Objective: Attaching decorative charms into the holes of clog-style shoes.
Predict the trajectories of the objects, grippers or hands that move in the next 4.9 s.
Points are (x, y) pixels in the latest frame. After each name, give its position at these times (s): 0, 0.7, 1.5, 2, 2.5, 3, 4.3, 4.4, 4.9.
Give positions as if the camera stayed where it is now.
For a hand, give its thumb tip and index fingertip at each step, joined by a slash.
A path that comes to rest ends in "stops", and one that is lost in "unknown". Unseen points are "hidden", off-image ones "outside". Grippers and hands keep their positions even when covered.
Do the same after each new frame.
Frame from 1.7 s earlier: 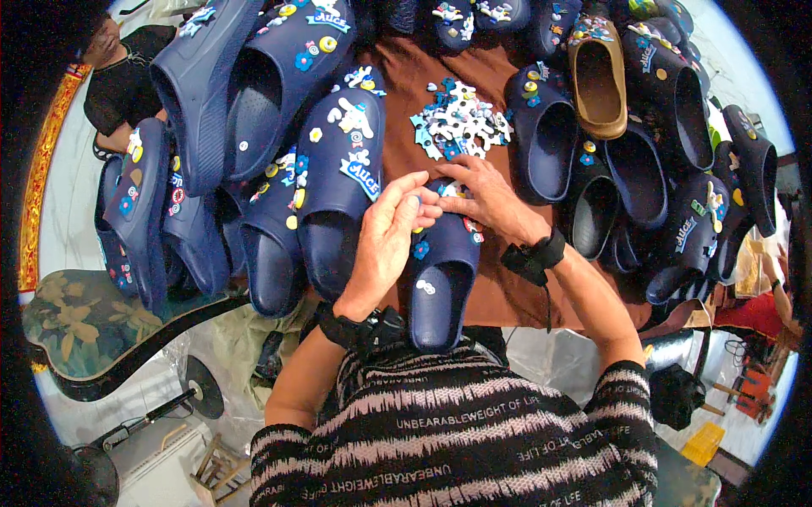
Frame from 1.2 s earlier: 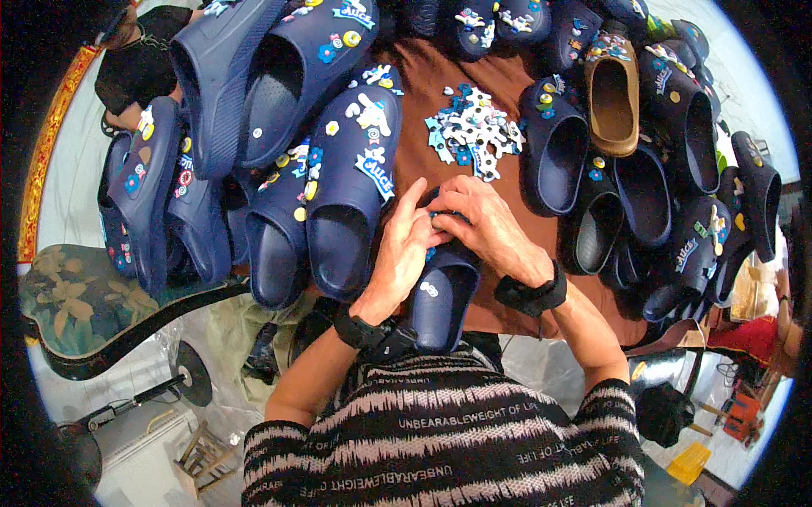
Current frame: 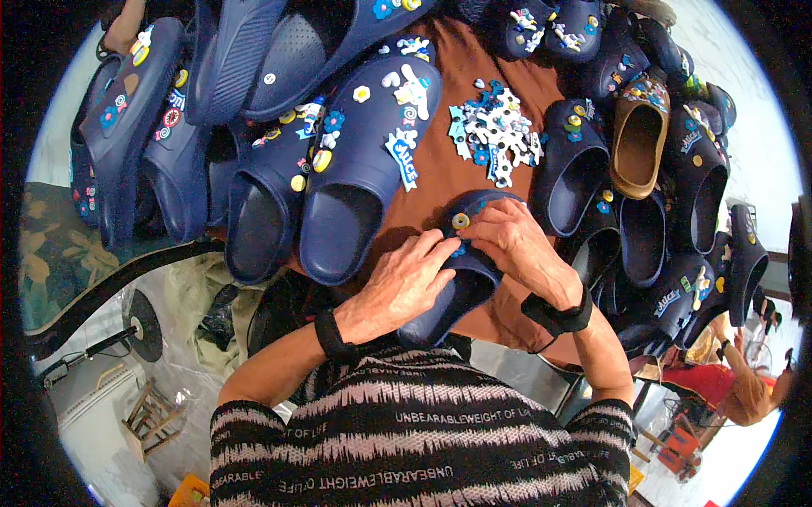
navy clog with white bunny and flower charms: (462, 269) (458, 274) (459, 273) (461, 270) (447, 273) (446, 274) (446, 274) (445, 273) (447, 258)
left hand: (449, 276)/(454, 243) (442, 267)/(449, 227) (456, 266)/(462, 216) (442, 262)/(445, 229) (428, 261)/(425, 235) (434, 255)/(436, 233) (429, 257)/(429, 234) (429, 254)/(430, 220) (426, 242)/(431, 198)
right hand: (478, 246)/(465, 233) (464, 277)/(460, 232) (481, 258)/(474, 229) (466, 256)/(459, 233) (449, 256)/(445, 240) (453, 251)/(448, 232) (450, 260)/(443, 224) (453, 257)/(455, 216) (465, 250)/(465, 218)

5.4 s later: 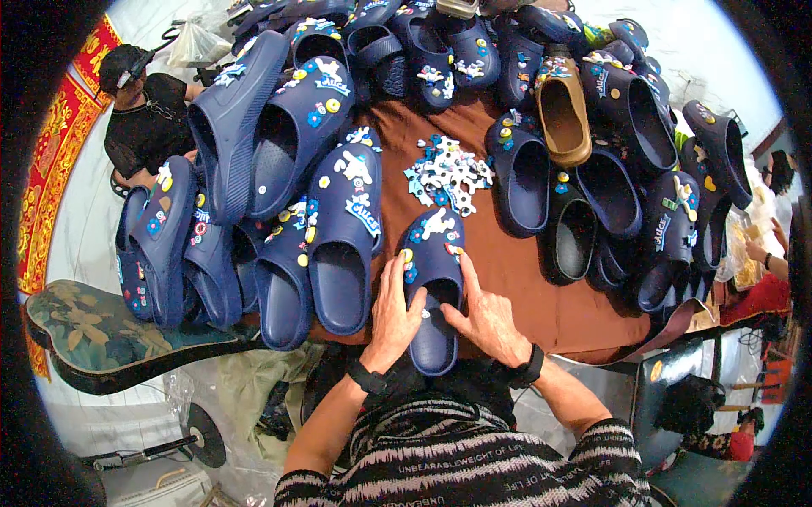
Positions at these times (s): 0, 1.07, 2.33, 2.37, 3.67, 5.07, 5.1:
navy clog with white bunny and flower charms: (433, 286) (378, 255) (288, 238) (290, 236) (293, 247) (270, 222) (273, 223)
navy clog with bunny and Alice charms: (236, 120) (236, 120) (236, 120) (236, 120) (223, 215) (203, 199) (209, 200)
left hand: (420, 290)/(399, 254) (424, 308)/(424, 285) (412, 326)/(408, 296) (412, 330)/(409, 299) (268, 277)/(253, 274) (237, 253)/(230, 246) (242, 253)/(234, 251)
right hand: (450, 307)/(466, 252) (429, 260)/(426, 194) (290, 294)/(278, 233) (291, 293)/(276, 237) (321, 283)/(289, 253) (377, 292)/(382, 256) (375, 292)/(381, 256)

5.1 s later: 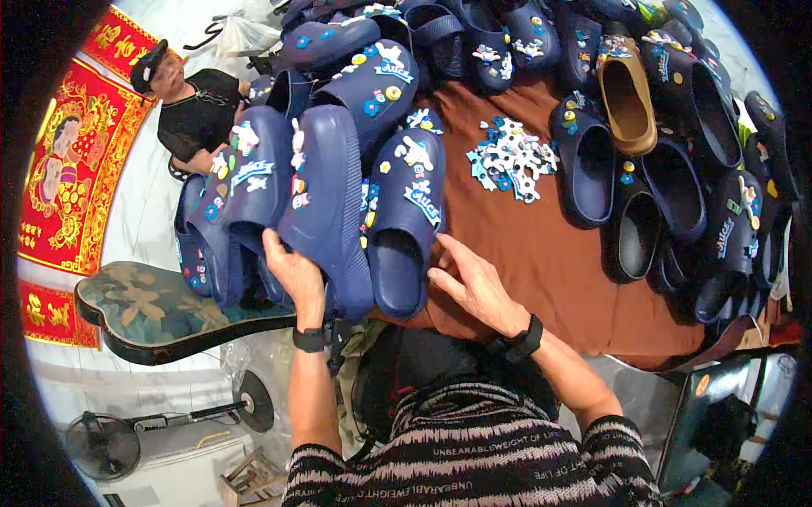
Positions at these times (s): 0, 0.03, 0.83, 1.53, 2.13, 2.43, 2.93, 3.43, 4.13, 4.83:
navy clog with white bunny and flower charms: (327, 203) (331, 203) (347, 230) (454, 215) (659, 112) hidden (758, 143) (746, 131) stops
navy clog with bunny and Alice charms: (258, 184) (263, 184) (276, 206) (372, 121) (597, 19) outside (693, 57) (700, 98) stops
tan clog with charms: (625, 96) (625, 96) (625, 96) (625, 96) (625, 96) (625, 96) (625, 96) (625, 96) (618, 88) (533, 101)
left hand: (295, 233)/(287, 226) (299, 232)/(292, 230) (318, 243)/(297, 228) (405, 245)/(387, 226) (616, 69)/(612, 69) unknown
right hand: (433, 274)/(440, 239) (431, 274)/(439, 238) (428, 279)/(438, 243) (483, 282)/(486, 258) (554, 284)/(551, 275) (549, 285)/(544, 279) (548, 290)/(545, 281) (625, 238)/(628, 221) (555, 210)/(560, 179) (565, 176)/(562, 148)

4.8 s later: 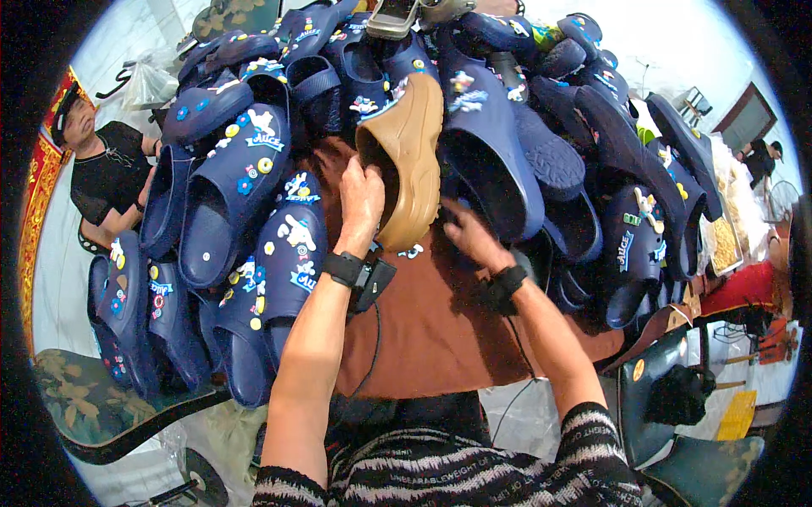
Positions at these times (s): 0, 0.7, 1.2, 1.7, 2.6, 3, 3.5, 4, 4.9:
navy clog with bunny and Alice charms: (488, 146) (500, 145) (548, 111) stops
tan clog with charms: (403, 158) (419, 156) (400, 190) (412, 295) (381, 349) (394, 345) (385, 345) stops
left hand: (370, 162)/(368, 155) (388, 162)/(386, 159) (367, 201)/(367, 192) (367, 312)/(362, 285) (362, 368)/(355, 341) outside outside (394, 381)/(392, 356) (376, 354)/(380, 323)
right hand: (444, 225)/(439, 197) (525, 144)/(528, 136) (580, 116)/(590, 115) (464, 225)/(469, 225) (428, 309)/(423, 290) (431, 314)/(428, 299) (425, 311)/(422, 293) (409, 325)/(410, 306) (402, 350)/(399, 335)

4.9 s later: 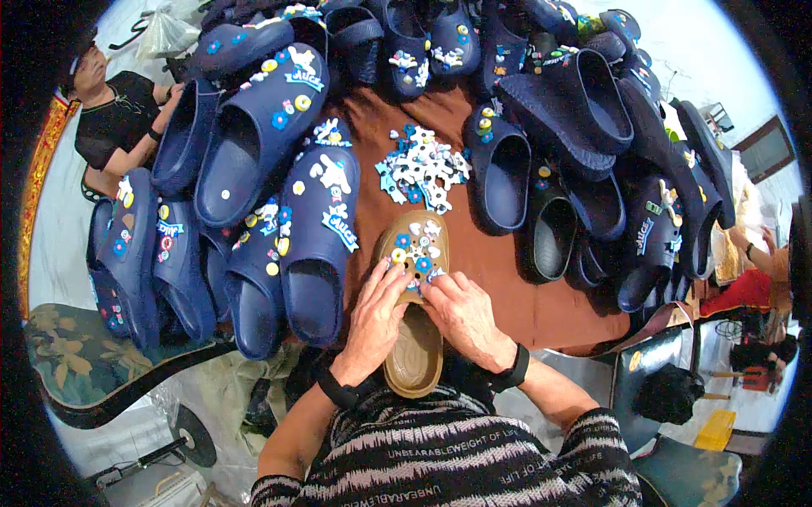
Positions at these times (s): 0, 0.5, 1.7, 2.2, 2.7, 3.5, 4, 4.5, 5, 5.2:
tan clog with charms: (414, 302) (408, 315) (409, 279) (410, 61) outside outside stops
navy clog with yellow and blue flower charms: (499, 167) (499, 167) (499, 167) (499, 167) (499, 167) (499, 167) (499, 167) (510, 170) (409, 285) (402, 286)
dark navy clog with Alice charm: (553, 127) (553, 127) (553, 127) (553, 127) (553, 127) (553, 127) (546, 109) (539, 109) (541, 116) (542, 115)
left hand: (399, 307)/(407, 275) (405, 308)/(403, 266) (396, 301)/(383, 253) (412, 311)/(414, 290) (412, 324)/(418, 309) (430, 314)/(432, 298) (488, 239)/(508, 204) (498, 232)/(497, 222) (394, 388)/(400, 374) (380, 383)/(385, 372)
right hand: (427, 305)/(426, 289) (436, 304)/(431, 273) (434, 324)/(456, 274) (459, 90)/(459, 58) outside (471, 176)/(489, 179) (542, 126)/(541, 112) (545, 130)/(546, 108) (537, 136)/(532, 125) (546, 144)/(538, 124)

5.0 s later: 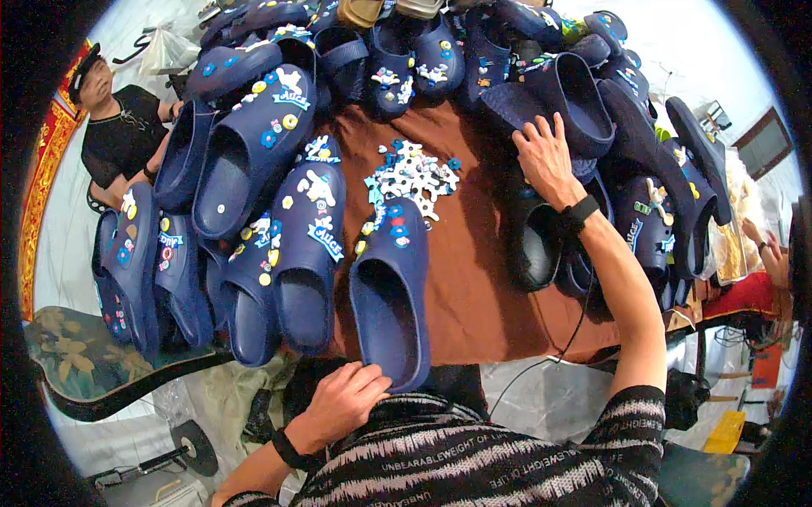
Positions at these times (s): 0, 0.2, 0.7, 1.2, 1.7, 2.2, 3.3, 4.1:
navy clog with yellow and blue flower charms: (391, 294) (387, 295) (389, 287) (390, 287) (388, 286) (381, 299) (400, 315) (400, 316)
dark navy clog with Alice charm: (527, 124) (528, 124) (521, 117) (523, 157) (506, 169) (500, 170) (494, 176) (494, 176)
blue and white Alice charm: hidden (384, 220) (384, 220) (384, 220) (384, 220) (384, 220) (391, 237) hidden
left hand: (381, 396)/(386, 382) (369, 392)/(374, 381) (385, 376)/(383, 357) (381, 354)/(381, 341) (377, 333)/(372, 300) (357, 327)/(344, 283) (387, 326)/(387, 283) (386, 324)/(386, 280)
right hand: (524, 145)/(519, 134) (533, 153)/(524, 132) (546, 129)/(524, 102) (535, 156)/(541, 138) (520, 158)/(511, 135) (464, 238)/(466, 236) (398, 241)/(401, 227) (384, 257)/(387, 244)

